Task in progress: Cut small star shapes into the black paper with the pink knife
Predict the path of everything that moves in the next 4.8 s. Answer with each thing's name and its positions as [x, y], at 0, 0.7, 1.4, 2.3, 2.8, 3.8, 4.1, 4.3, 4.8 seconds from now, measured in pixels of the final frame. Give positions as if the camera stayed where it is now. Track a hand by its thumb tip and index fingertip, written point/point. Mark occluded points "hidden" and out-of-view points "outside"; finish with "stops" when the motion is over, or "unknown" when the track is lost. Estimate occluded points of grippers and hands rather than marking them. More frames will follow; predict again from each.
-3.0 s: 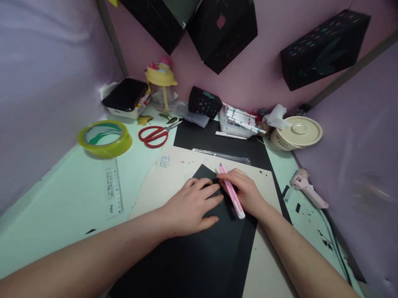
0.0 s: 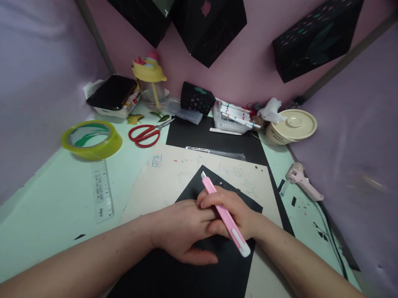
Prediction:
pink craft knife: [225, 214] [237, 204] [252, 192] [249, 195] [253, 189] [245, 198] [243, 199] [241, 203] [239, 207]
black paper sheet with star cutouts: [194, 267] [194, 264] [192, 252] [194, 249] [194, 249] [192, 251] [191, 251] [190, 251] [195, 246]
left hand: [216, 261]/[233, 236] [219, 245]/[222, 226] [216, 224]/[218, 200] [218, 225]/[220, 198] [217, 225]/[220, 199] [216, 227]/[219, 197] [216, 228]/[220, 198] [214, 230]/[221, 196] [215, 215]/[219, 197]
right hand: [212, 230]/[204, 210] [218, 201]/[215, 194] [235, 184]/[231, 185] [229, 186]/[230, 190] [235, 179]/[237, 190] [230, 190]/[226, 185] [228, 191]/[225, 186] [227, 194]/[224, 189] [227, 194]/[224, 192]

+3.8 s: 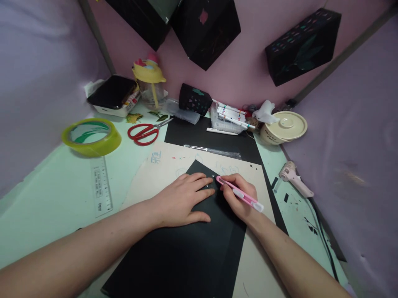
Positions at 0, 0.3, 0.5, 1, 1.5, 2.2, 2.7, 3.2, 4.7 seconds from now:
pink craft knife: [239, 193] [238, 194] [235, 198] [233, 201] [231, 203] [232, 205] [232, 205] [234, 204] [239, 197]
black paper sheet with star cutouts: [188, 243] [188, 243] [186, 243] [191, 237] [193, 226] [193, 227] [192, 227] [192, 227] [190, 236]
left hand: [211, 220]/[215, 193] [211, 221]/[215, 194] [210, 222]/[216, 192] [211, 209]/[214, 192] [209, 207]/[214, 188] [209, 208]/[215, 186] [208, 210]/[214, 187] stops
right hand: [225, 185]/[221, 181] [224, 186]/[220, 182] [222, 189]/[219, 185] [222, 189]/[220, 187] [223, 189]/[221, 192] [224, 189]/[222, 196] [223, 189]/[220, 191] [224, 189]/[220, 188] [225, 187]/[222, 185]

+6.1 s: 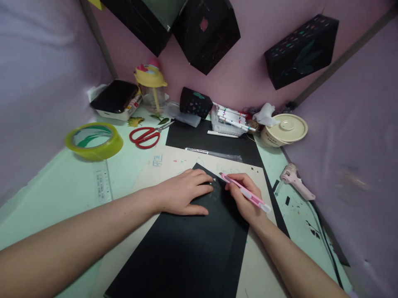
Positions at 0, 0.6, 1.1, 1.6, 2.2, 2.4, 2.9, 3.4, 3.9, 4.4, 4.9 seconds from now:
pink craft knife: [244, 192] [226, 190] [218, 188] [245, 165] [249, 178] [253, 181] [248, 187] [244, 190] [240, 204] stops
right hand: [230, 183]/[228, 180] [220, 183]/[216, 182] [218, 183]/[211, 183] [237, 163]/[238, 156] [235, 172]/[234, 167] [237, 172]/[233, 168] [232, 183]/[231, 182] [228, 186]/[226, 185] [227, 191]/[225, 196] stops

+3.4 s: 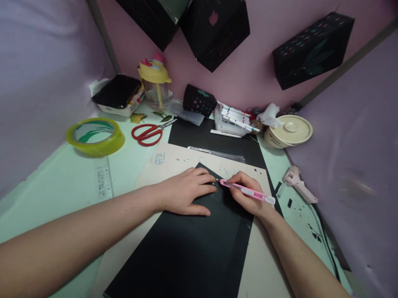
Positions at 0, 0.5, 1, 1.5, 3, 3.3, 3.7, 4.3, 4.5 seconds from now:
pink craft knife: [247, 191] [243, 205] [242, 205] [244, 205] [253, 180] [250, 180] [251, 181] [255, 180] [261, 179]
black paper sheet with star cutouts: [192, 238] [192, 238] [191, 238] [191, 238] [192, 239] [196, 240] [198, 256] [199, 264] [191, 253]
left hand: [210, 216]/[218, 192] [211, 217]/[217, 193] [211, 216]/[217, 193] [210, 217]/[218, 193] [210, 216]/[220, 193] [212, 210]/[218, 182] [208, 203]/[190, 176] outside/[209, 232] [192, 268]/[203, 225]
right hand: [231, 187]/[229, 186] [229, 192]/[227, 196] [228, 194]/[227, 198] [229, 193]/[227, 196] [239, 177]/[236, 172] [238, 175]/[235, 170] [240, 178]/[235, 173] [242, 176]/[239, 171] [246, 177]/[242, 172]

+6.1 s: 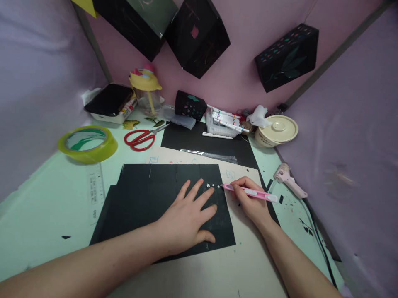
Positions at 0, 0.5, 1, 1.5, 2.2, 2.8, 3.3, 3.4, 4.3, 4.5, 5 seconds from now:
pink craft knife: [250, 192] [249, 192] [250, 192] [251, 191] [254, 190] [255, 194] [249, 206] [254, 204] [245, 228] [248, 221] [244, 220]
black paper sheet with star cutouts: [167, 208] [167, 208] [168, 209] [168, 208] [167, 210] [166, 209] [165, 209] [166, 212] [169, 220] stops
right hand: [235, 185]/[234, 191] [234, 185]/[233, 191] [234, 185]/[234, 191] [235, 184]/[235, 191] [238, 182]/[238, 190] [238, 186]/[236, 187] [230, 199]/[228, 196] [235, 195]/[232, 194] [228, 220]/[222, 214] [231, 212]/[228, 205] [227, 214]/[223, 206]

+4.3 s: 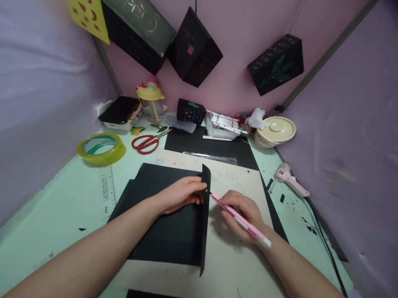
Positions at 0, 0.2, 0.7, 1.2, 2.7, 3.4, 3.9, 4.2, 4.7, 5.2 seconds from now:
pink craft knife: [240, 220] [243, 214] [240, 214] [239, 212] [223, 194] [245, 180] [250, 168] [250, 170] [258, 198] [258, 204]
left hand: [211, 185]/[204, 192] [210, 184]/[204, 193] [210, 184]/[204, 194] [211, 185]/[205, 194] [209, 185]/[205, 194] [211, 185]/[207, 198] [218, 218]/[221, 216] [218, 241]/[225, 223] [228, 251]/[228, 217] [228, 252]/[227, 215]
right hand: [225, 214]/[219, 207] [228, 207]/[224, 200] [224, 209]/[220, 201] [224, 206]/[221, 199] [211, 189]/[210, 187] [233, 176]/[235, 172] [238, 165]/[243, 160] [238, 164]/[238, 162] [242, 191]/[238, 192] [240, 197]/[238, 202]

